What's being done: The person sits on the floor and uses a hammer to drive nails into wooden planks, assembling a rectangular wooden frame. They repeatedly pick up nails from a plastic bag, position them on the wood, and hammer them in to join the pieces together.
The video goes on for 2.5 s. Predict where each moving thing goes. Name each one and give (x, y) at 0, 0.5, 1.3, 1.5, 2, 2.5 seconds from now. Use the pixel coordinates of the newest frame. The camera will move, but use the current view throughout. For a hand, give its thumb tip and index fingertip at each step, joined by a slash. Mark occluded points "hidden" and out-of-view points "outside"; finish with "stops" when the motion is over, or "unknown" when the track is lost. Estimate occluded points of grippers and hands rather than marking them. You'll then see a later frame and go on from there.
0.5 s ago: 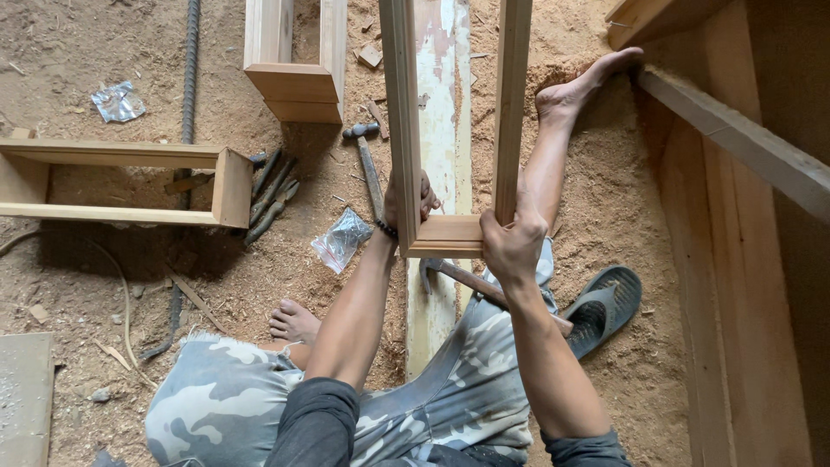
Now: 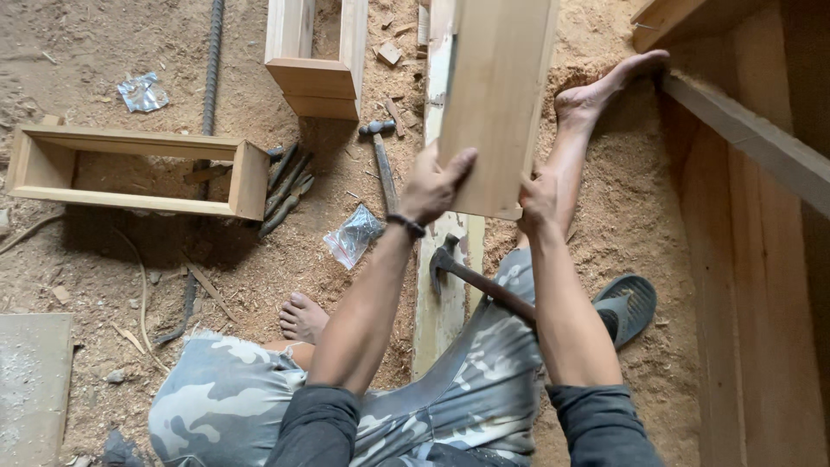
long rectangular wooden frame: (495, 101) (487, 101) (457, 102) stops
claw hammer with wooden handle: (498, 294) (498, 294) (498, 294) (500, 303) (481, 294) (485, 303)
left hand: (481, 156)/(475, 155) (496, 187)/(478, 176) (405, 186)/(416, 196) (396, 254)/(385, 248) (390, 261)/(386, 256) (382, 251)/(387, 247)
right hand: (510, 166)/(513, 155) (464, 195)/(466, 179) (468, 246)/(474, 240) (461, 297)/(466, 277) (455, 282)/(459, 272) (464, 272)/(466, 270)

